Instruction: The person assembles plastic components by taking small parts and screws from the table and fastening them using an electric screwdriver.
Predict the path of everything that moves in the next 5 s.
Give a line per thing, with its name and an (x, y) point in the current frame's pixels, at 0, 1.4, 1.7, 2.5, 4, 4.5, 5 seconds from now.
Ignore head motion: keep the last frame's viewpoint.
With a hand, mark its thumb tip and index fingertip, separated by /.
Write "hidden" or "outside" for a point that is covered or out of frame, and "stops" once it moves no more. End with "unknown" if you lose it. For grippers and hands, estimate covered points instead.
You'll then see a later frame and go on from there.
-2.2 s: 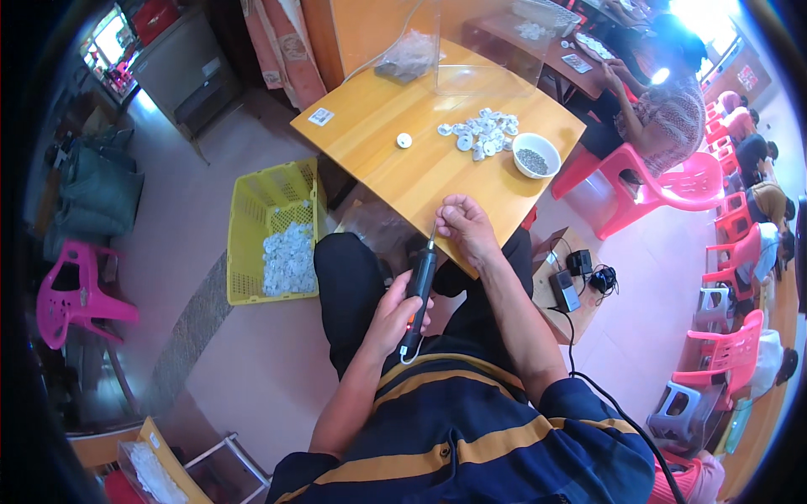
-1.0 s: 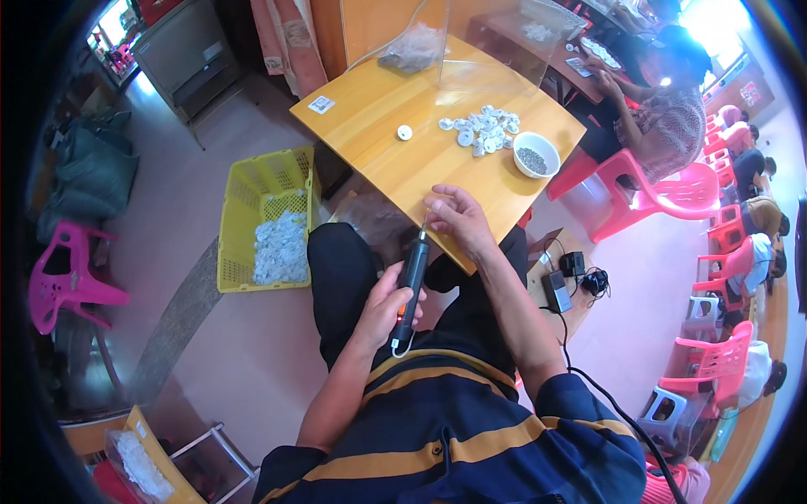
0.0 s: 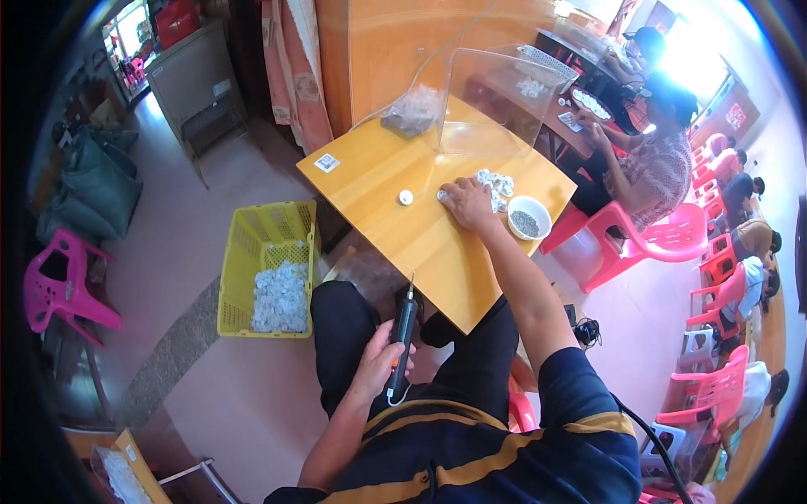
round white plastic part: hidden (445, 270) (443, 268) (432, 273) (431, 280) stops
bunch of white plastic parts: (464, 194) (479, 241) stops
right hand: (442, 200)/(445, 189) (439, 265)/(436, 259) (436, 268)/(437, 255) (430, 273)/(427, 264) (429, 281)/(425, 273) stops

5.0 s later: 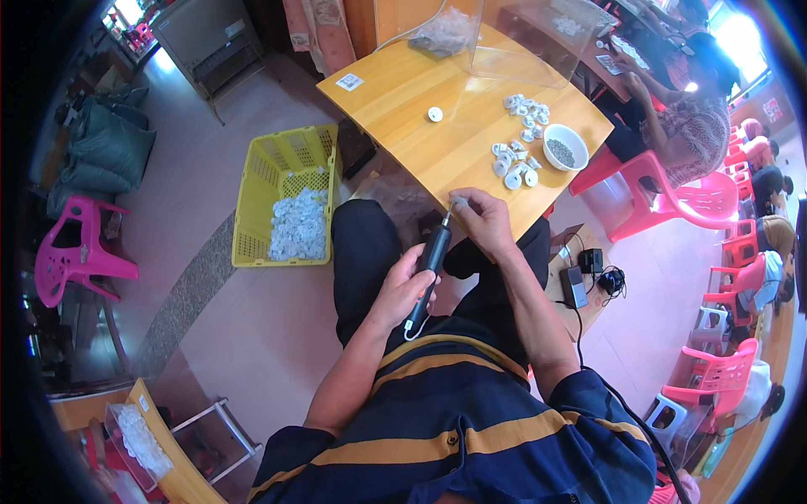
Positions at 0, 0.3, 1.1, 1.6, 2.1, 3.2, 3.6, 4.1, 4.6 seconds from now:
black electric screwdriver: (429, 273) (429, 271) (430, 268) (415, 262) (420, 263) (433, 266) stops
round white plastic part: (460, 202) (459, 202) (460, 193) (437, 123) stops
left hand: (433, 275)/(436, 249) (435, 276)/(436, 248) (435, 268)/(437, 243) (419, 263)/(419, 238) (425, 265)/(428, 240) (436, 274)/(437, 242) (439, 278)/(442, 247) stops
right hand: (456, 205)/(452, 195) (456, 205)/(453, 196) (457, 196)/(455, 187) (509, 134)/(509, 131) (552, 143)/(554, 144) (472, 191)/(470, 187) (473, 193)/(470, 189) stops

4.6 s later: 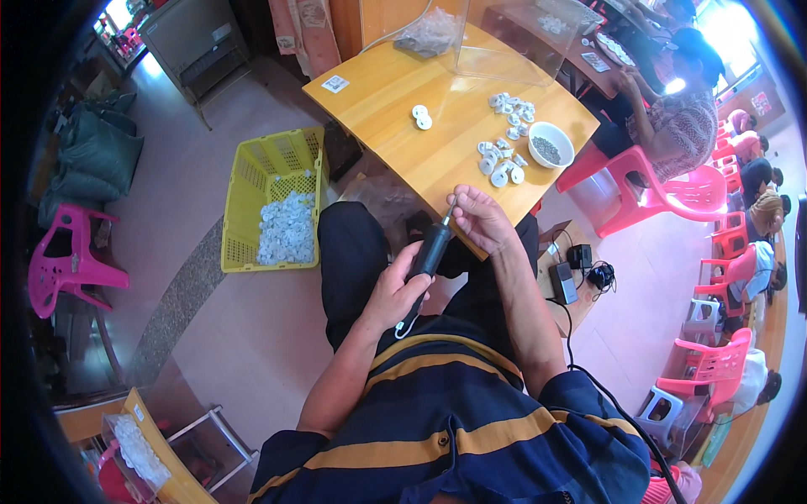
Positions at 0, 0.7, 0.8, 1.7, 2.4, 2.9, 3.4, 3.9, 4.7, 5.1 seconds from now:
round white plastic part: (499, 178) (499, 178) (499, 178) (499, 178) (499, 184) (472, 194) (462, 199) stops
right hand: (463, 194)/(456, 192) (465, 200)/(459, 203) (464, 200)/(459, 203) (515, 179)/(513, 173) (496, 185)/(505, 182) (470, 198)/(470, 184) (461, 200)/(457, 190) stops

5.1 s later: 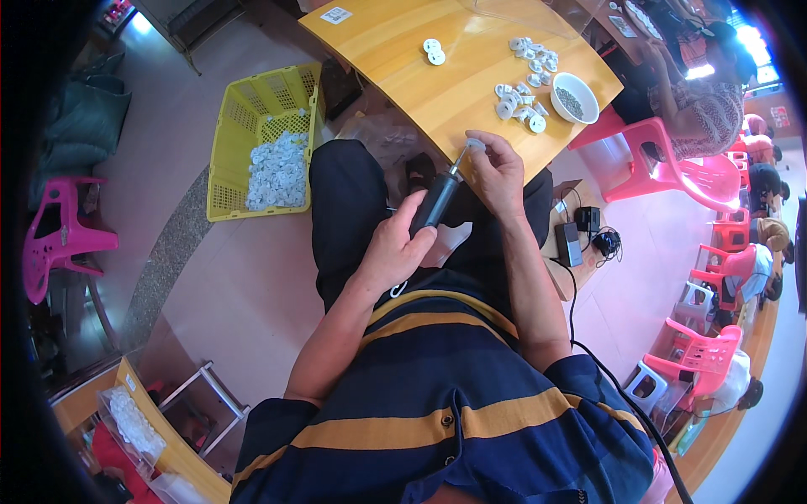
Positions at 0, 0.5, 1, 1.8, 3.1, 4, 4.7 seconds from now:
black electric screwdriver: (427, 215) (427, 215) (424, 223) (421, 227) (408, 211) (421, 212) (416, 223)
round white plastic part: (475, 145) (475, 146) (470, 151) (466, 147) (467, 145) (469, 144) (464, 106)
left hand: (430, 231)/(427, 197) (429, 231)/(427, 198) (430, 232)/(433, 202) (426, 227)/(434, 201) (413, 206)/(420, 190) (427, 209)/(432, 192) (411, 220)/(425, 202)
right hand: (472, 146)/(470, 134) (472, 149)/(468, 137) (467, 151)/(463, 139) (461, 152)/(455, 143) (459, 150)/(454, 137) (459, 145)/(456, 133) (460, 109)/(465, 94)

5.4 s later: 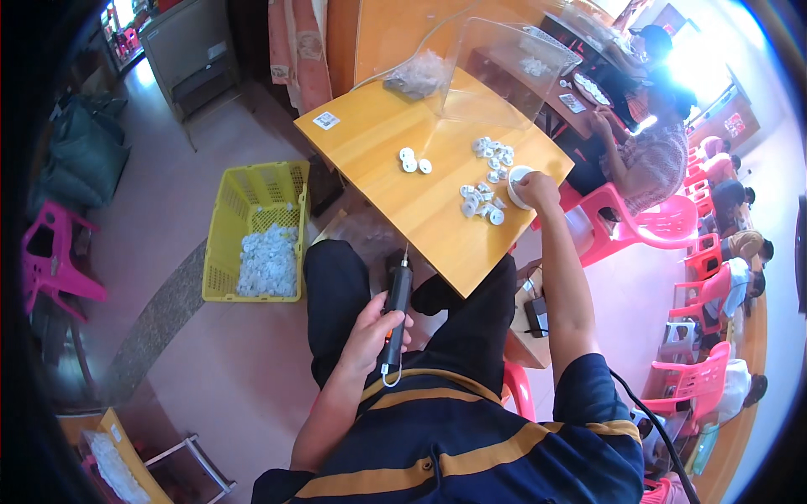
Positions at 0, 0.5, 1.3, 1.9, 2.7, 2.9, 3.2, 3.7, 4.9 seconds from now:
right hand: (520, 186)/(522, 185) (516, 186)/(519, 186) (449, 219)/(446, 216) (433, 234)/(431, 231) (430, 237)/(428, 234) (428, 239)/(426, 235) (428, 242)/(424, 238) (434, 241)/(430, 234) (461, 219)/(462, 212)

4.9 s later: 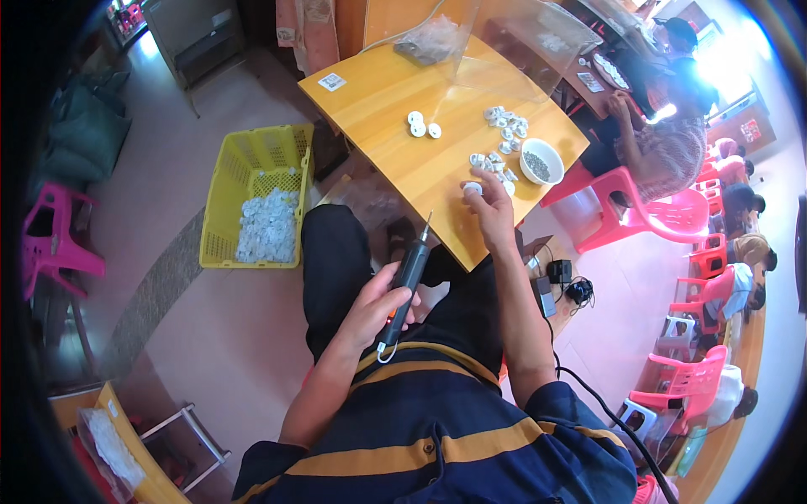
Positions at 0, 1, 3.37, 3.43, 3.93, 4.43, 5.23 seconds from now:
round white plastic part: (473, 189) (436, 212) (432, 216) (432, 216) (432, 215) (441, 213) (453, 209)
right hand: (470, 189)/(471, 182) (434, 211)/(428, 203) (431, 215)/(423, 208) stops

